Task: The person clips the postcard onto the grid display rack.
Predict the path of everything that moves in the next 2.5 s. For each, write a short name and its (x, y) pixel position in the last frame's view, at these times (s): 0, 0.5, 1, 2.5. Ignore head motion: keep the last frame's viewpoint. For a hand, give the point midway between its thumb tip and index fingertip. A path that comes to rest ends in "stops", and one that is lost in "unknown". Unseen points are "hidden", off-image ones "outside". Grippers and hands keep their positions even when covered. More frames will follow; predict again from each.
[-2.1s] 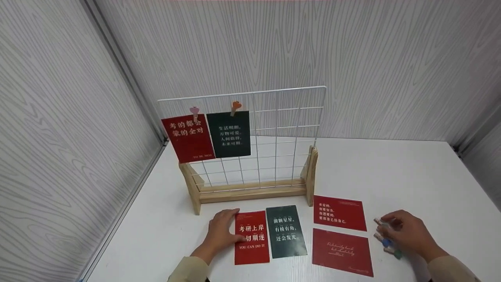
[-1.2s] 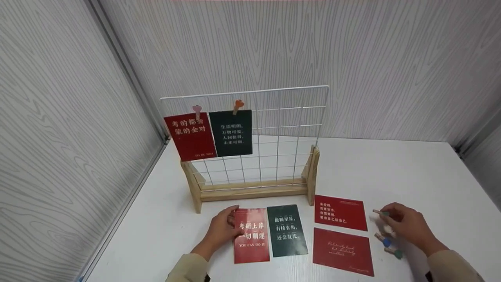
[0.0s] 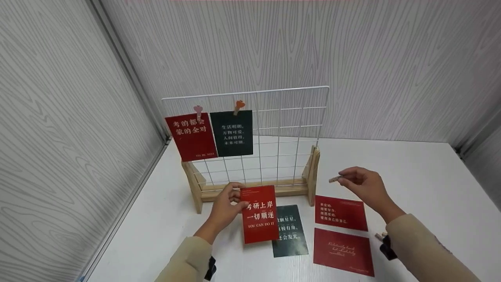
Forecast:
red portrait postcard with large Chinese text: (259, 214) (266, 196) (272, 181) (277, 138)
wooden clip with teal heart: (337, 179) (314, 156) (300, 145) (292, 106)
left hand: (244, 191) (252, 173) (257, 156) (260, 115)
right hand: (335, 175) (314, 153) (300, 142) (293, 100)

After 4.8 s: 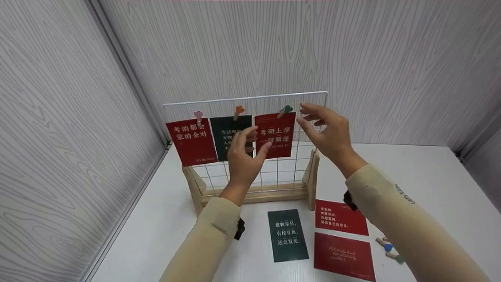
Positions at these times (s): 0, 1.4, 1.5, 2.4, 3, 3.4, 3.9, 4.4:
wooden clip with white heart: hidden hidden hidden (393, 237) (393, 237) (393, 237) (393, 234) (381, 222)
left hand: (261, 131) (278, 199) (279, 201) (275, 214) (276, 216) (276, 215) (277, 214) (269, 204)
right hand: (297, 109) (347, 174) (350, 177) (376, 213) (384, 231) (387, 237) (390, 232) (377, 216)

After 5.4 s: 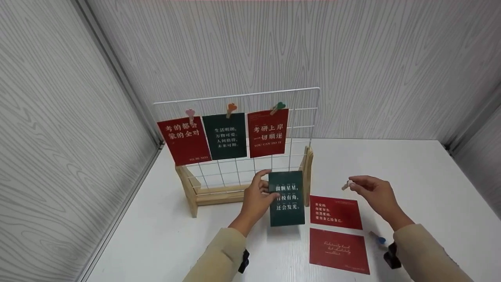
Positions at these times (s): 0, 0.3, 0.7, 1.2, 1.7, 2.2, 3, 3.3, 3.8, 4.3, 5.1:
dark green postcard: (287, 199) (289, 188) (296, 175) (302, 163) (306, 151) (307, 140) (307, 135) stops
wooden clip with white heart: (348, 184) (342, 176) (336, 156) (332, 136) (332, 117) (328, 108) (323, 105) stops
left hand: (272, 178) (275, 168) (281, 155) (287, 143) (290, 130) (293, 120) (293, 115) (293, 115) (293, 115) (290, 113) (297, 140)
right hand: (346, 179) (341, 170) (335, 151) (332, 131) (332, 112) (329, 102) (324, 97) (321, 98) (319, 99) (319, 97) (335, 111)

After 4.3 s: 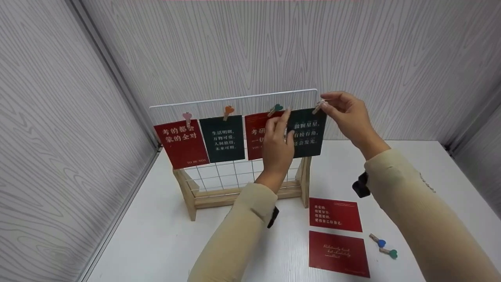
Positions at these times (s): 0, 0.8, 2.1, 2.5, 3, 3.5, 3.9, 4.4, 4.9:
red postcard with English cursive text: (338, 254) (338, 254) (338, 254) (338, 254) (338, 254) (338, 254) (338, 254) (337, 254) (325, 250)
wooden clip with blue heart: (378, 240) (378, 240) (378, 240) (378, 240) (378, 240) (378, 240) (378, 240) (378, 233) (372, 228)
left hand: (288, 115) (295, 142) (315, 219) (316, 233) (315, 238) (315, 239) (315, 238) (311, 235) (300, 228)
right hand: (318, 98) (334, 113) (360, 187) (362, 205) (366, 221) (368, 236) (369, 237) (368, 230) (360, 224)

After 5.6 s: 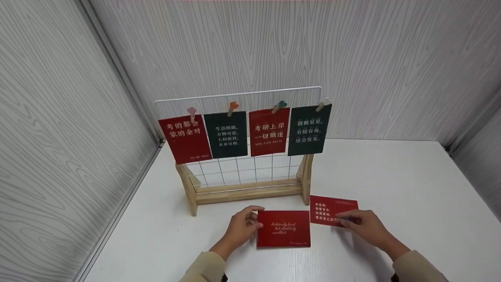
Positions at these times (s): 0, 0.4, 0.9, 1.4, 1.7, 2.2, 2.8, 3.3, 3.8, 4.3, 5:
red postcard with English cursive text: (283, 229) (267, 225) (246, 216) (232, 204) (226, 194) (221, 185) (222, 178) stops
wooden clip with blue heart: (343, 219) (322, 218) (297, 214) (278, 204) (270, 190) (256, 172) (248, 162) (248, 164) (246, 163) (243, 166) (241, 167)
left hand: (260, 213) (244, 210) (222, 203) (208, 194) (202, 185) (197, 176) (198, 168) stops
right hand: (334, 215) (317, 216) (294, 210) (275, 200) (266, 187) (255, 170) (248, 159) (247, 161) (245, 159) (242, 162) (239, 161)

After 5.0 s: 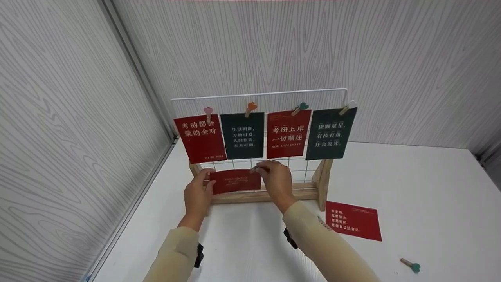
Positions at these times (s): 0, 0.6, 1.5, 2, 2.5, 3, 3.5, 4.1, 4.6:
red landscape postcard with Chinese text: (353, 221) (353, 221) (353, 221) (353, 221) (353, 221) (353, 221) (353, 221) (352, 233) (349, 245)
left hand: (211, 171) (207, 172) (232, 182) (265, 195) (301, 205) (329, 214) (336, 224) (327, 228) (322, 233)
right hand: (253, 163) (256, 165) (282, 181) (308, 198) (336, 205) (365, 210) (388, 226) (401, 255) (404, 262)

